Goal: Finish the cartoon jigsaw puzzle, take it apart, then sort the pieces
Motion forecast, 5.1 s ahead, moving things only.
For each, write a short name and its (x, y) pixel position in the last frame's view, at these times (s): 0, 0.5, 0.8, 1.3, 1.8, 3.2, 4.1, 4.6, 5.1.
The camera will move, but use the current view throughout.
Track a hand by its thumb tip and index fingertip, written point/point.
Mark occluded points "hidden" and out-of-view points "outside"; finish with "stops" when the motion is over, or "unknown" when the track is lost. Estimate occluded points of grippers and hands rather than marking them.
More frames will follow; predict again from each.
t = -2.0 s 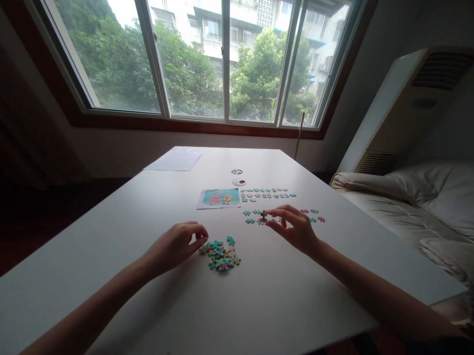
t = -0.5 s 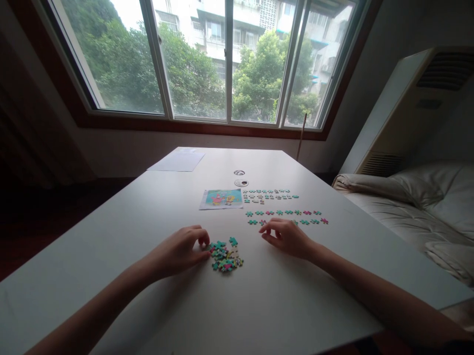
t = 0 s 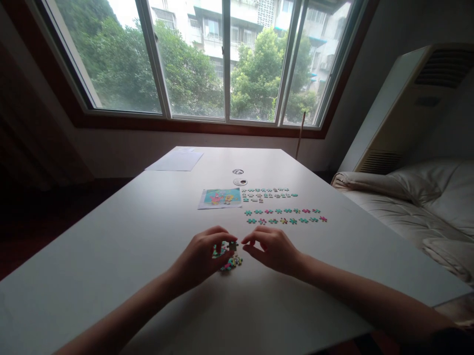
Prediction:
multicolored puzzle edge piece: (232, 246) (237, 246) (263, 214) (273, 209) (268, 201) stops
teal puzzle piece with pink spot: hidden hidden hidden hidden (207, 247) (221, 247) (269, 209) (275, 202) (269, 210)
left hand: (232, 250)/(238, 244) (235, 252)/(241, 240) (210, 239)/(215, 237) (210, 245)/(218, 242) (200, 247)/(206, 248) (222, 250)/(223, 245) (209, 244)/(212, 238) (208, 245)/(213, 242) (208, 245)/(213, 242)
right hand: (246, 248)/(244, 245) (248, 245)/(245, 245) (271, 217)/(269, 217) (281, 212)/(279, 211) (275, 202)/(274, 202) (251, 242)/(248, 242) (276, 212)/(273, 211) (284, 205)/(280, 205) (276, 211)/(274, 212)

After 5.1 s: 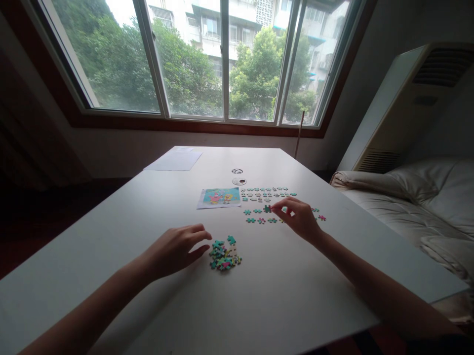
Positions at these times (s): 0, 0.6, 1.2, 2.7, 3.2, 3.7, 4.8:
teal puzzle piece with pink spot: (267, 209) (251, 230) stops
teal puzzle edge piece: hidden (216, 243) (218, 243) (243, 247) (244, 232) (263, 216) (270, 200)
left hand: (207, 245)/(212, 242) (205, 245)/(210, 243) (209, 245)/(223, 240) (242, 247)/(238, 249) (233, 240)/(229, 244) (214, 237)/(211, 240) (208, 240)/(215, 242)
right hand: (275, 210)/(272, 211) (255, 229)/(255, 230) (257, 236)/(254, 237) (240, 257)/(246, 243) (249, 240)/(251, 231) (267, 223)/(268, 215) (273, 202)/(274, 200)

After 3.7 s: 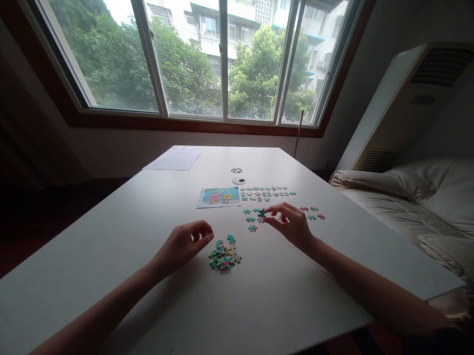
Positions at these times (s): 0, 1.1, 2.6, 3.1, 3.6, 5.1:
teal puzzle edge piece: (262, 214) (269, 198) (276, 198) stops
teal puzzle edge piece: (231, 239) (231, 239) (227, 230) (236, 236) (237, 232) (271, 200)
left hand: (213, 235)/(211, 238) (208, 238)/(215, 240) (229, 233)/(230, 230) (238, 237)/(236, 237) (235, 232)/(232, 234) (220, 231)/(219, 234)
right hand: (266, 221)/(267, 213) (272, 200)/(273, 198) (248, 240)/(245, 240) (240, 245)/(241, 240) (247, 233)/(244, 234) (279, 204)/(276, 203)

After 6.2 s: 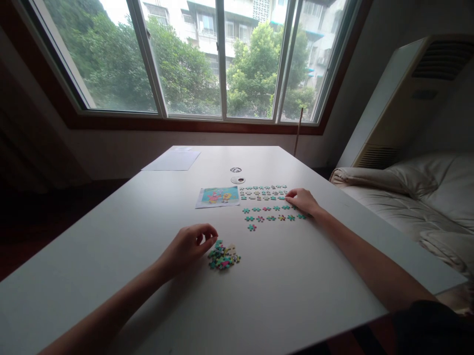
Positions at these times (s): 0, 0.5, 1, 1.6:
green puzzle piece: (219, 243) (218, 243) (219, 238) (238, 241)
left hand: (215, 238)/(216, 240) (214, 243)/(222, 241) (216, 240)/(214, 241) (235, 242)/(233, 242)
right hand: (286, 198)/(287, 198) (276, 202)/(276, 203) (260, 225)/(257, 226) (247, 242)/(243, 241)

